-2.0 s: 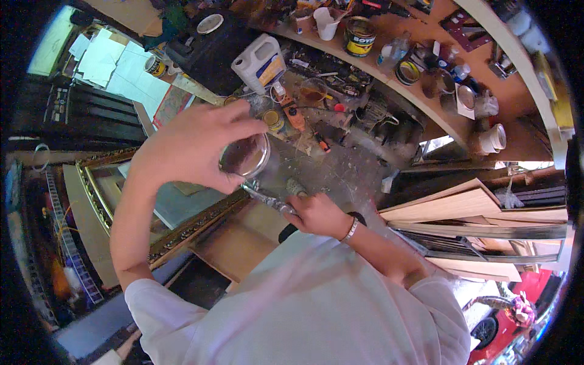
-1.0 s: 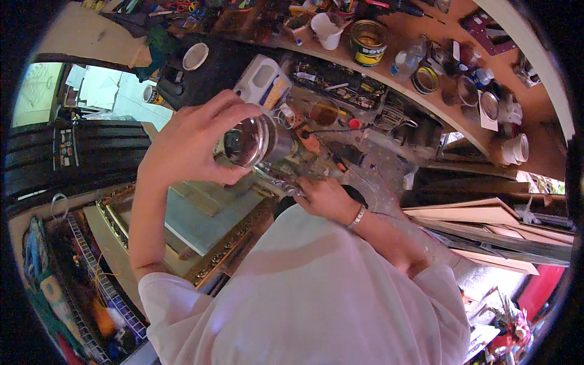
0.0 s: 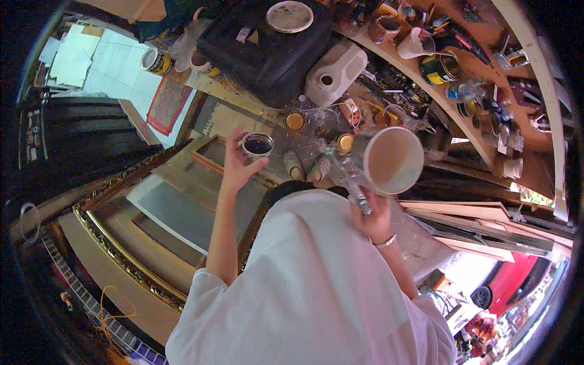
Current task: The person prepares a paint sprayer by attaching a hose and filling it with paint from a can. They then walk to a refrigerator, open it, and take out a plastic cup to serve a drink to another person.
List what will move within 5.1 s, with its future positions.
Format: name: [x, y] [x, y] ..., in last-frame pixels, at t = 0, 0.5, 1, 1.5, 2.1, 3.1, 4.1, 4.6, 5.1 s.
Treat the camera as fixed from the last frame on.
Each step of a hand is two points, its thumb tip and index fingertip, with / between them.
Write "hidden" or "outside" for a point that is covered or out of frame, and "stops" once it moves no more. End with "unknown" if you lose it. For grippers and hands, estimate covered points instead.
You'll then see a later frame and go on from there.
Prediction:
small open metal tin: [256, 146] [255, 155] [201, 105] [195, 74] hidden [194, 75] stops
metal paint spray gun with cup: [374, 169] [427, 162] [392, 155] [354, 155] [325, 143] [314, 90] [403, 204] [443, 200] [469, 229]
open green and yellow Boysen paint can: [201, 60] [201, 60] [201, 60] [201, 60] [196, 62] [161, 62] [234, 110] [295, 187] [376, 259]
left hand: [266, 160]/[242, 128] [268, 161]/[242, 143] [213, 105]/[191, 101] [218, 85]/[191, 71] [217, 72]/[191, 59] [195, 111]/[161, 41] [237, 202]/[287, 53] [286, 243]/[380, 91] [328, 285]/[444, 145]
right hand: [351, 204]/[358, 188] [393, 192]/[394, 188] [355, 184]/[359, 179] [302, 184]/[314, 182] [286, 171]/[294, 161] [356, 164]/[359, 109] [465, 309]/[496, 292] [493, 307]/[512, 296] [509, 309]/[524, 308]

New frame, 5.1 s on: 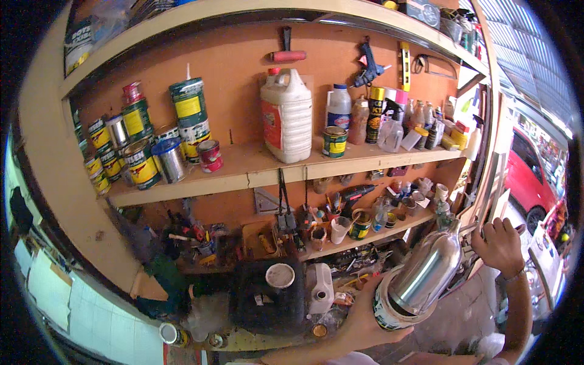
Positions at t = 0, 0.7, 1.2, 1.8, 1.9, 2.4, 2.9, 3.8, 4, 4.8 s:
metal paint spray gun with cup: [431, 266] [454, 243] [458, 241] [493, 214] [498, 211] [505, 209] [507, 213] [482, 239] [475, 240] [391, 262]
open green and yellow Boysen paint can: [401, 302] [412, 286] [414, 286] [417, 284] [417, 285] [418, 286] [419, 287] [416, 288] [411, 290] [303, 309]
left hand: [409, 327]/[389, 273] [422, 313]/[396, 258] [421, 314]/[399, 256] [420, 312]/[403, 262] [420, 312]/[402, 262] [420, 314]/[403, 263] [421, 316]/[401, 264] [417, 317]/[398, 264] [414, 317]/[391, 268] [313, 330]/[274, 294]
right hand: [481, 238]/[481, 228] [490, 215]/[487, 203] [494, 214]/[488, 201] [518, 200]/[518, 187] [521, 198]/[520, 186] [527, 196]/[527, 183] [527, 198]/[527, 184] [509, 215]/[506, 203] [503, 227]/[499, 213] [423, 271]/[411, 261]

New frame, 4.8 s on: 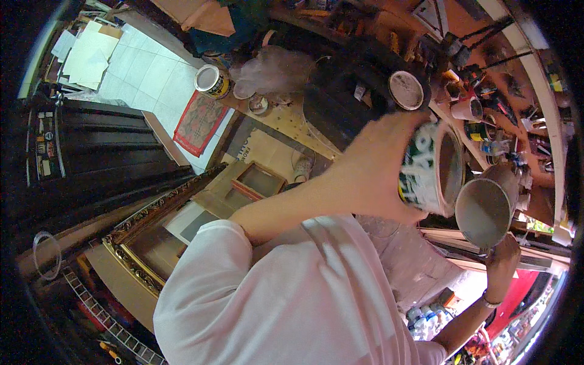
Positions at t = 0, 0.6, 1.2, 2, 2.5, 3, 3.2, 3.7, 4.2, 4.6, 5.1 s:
metal paint spray gun with cup: [488, 205] [476, 220] [470, 271] [502, 311] [510, 300] [525, 266] [527, 258] [523, 250] stops
open green and yellow Boysen paint can: [431, 168] [269, 97] [295, 109] [320, 138] [320, 138] hidden hidden hidden hidden hidden hidden
left hand: [417, 206]/[424, 117] [274, 124]/[240, 97] [289, 119]/[272, 102] [428, 247]/[430, 241] [483, 244]/[488, 228] [497, 237]/[496, 229] [494, 242]/[494, 236] [498, 238]/[498, 232] [493, 233]/[495, 220] [455, 225]/[455, 211] [455, 251]/[452, 246]
right hand: [490, 249]/[498, 231] [442, 253]/[446, 250] [431, 277]/[427, 276] [479, 293]/[479, 293] [492, 290]/[491, 289] [506, 256]/[504, 257] [507, 250]/[505, 251] [502, 241]/[502, 244] [488, 250]/[488, 252] [426, 286]/[422, 287] [419, 307]/[414, 306]

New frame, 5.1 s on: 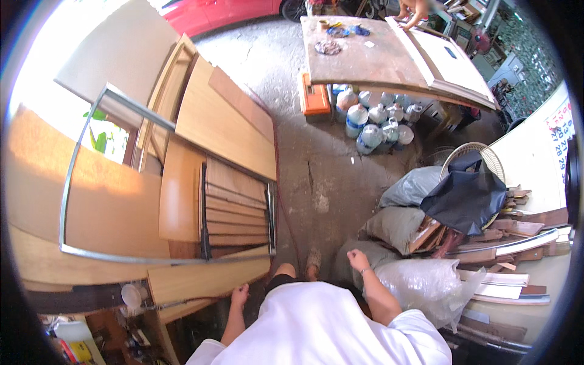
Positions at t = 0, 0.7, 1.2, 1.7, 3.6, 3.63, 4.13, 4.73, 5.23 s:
left hand: [247, 285]/[247, 288] [263, 245]/[261, 249] [246, 114]/[244, 120] [242, 107]/[243, 112] [299, 1]/[298, 2] [303, 1]/[303, 2] outside [385, 8]/[383, 10] [387, 8]/[385, 9]
right hand: [346, 253]/[349, 255] [354, 204]/[358, 210] [302, 92]/[305, 96] [274, 40]/[276, 43] [303, 26]/[302, 28] [303, 25]/[302, 27] unknown

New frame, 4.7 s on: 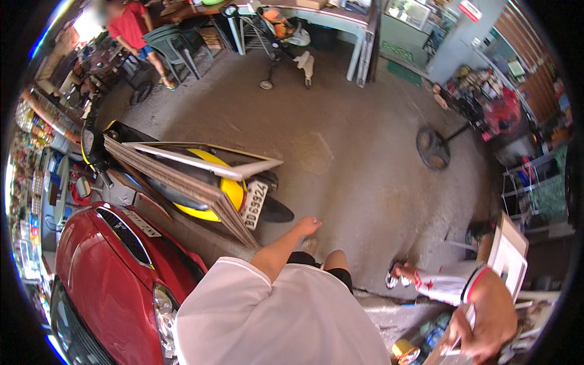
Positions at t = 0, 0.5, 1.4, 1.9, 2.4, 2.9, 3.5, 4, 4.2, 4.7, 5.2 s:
left hand: [320, 225]/[315, 226] [287, 180]/[286, 187] [211, 118]/[214, 121] [186, 126]/[189, 127] [125, 120]/[128, 121] [115, 125]/[117, 126] [94, 124]/[96, 125] [91, 117]/[92, 116] [92, 118]/[93, 118] [76, 107]/[78, 108] [67, 116]/[68, 116]

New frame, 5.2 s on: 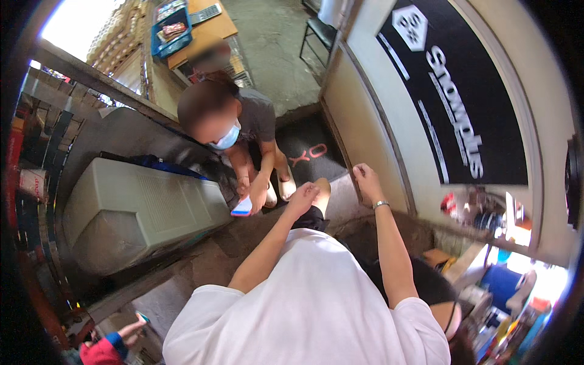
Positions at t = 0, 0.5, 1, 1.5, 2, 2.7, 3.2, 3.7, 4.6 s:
left hand: [317, 187]/[318, 189] [285, 86]/[287, 90] [255, 67]/[258, 68] [238, 19]/[238, 22] outside/[247, 0] outside outside outside outside
right hand: [354, 169]/[355, 169] [315, 83]/[319, 88] [279, 28]/[284, 33] [314, 45]/[320, 50] [309, 26]/[312, 31] outside/[310, 8] [342, 8]/[348, 12] [346, 9]/[347, 12] [353, 13]/[353, 15]

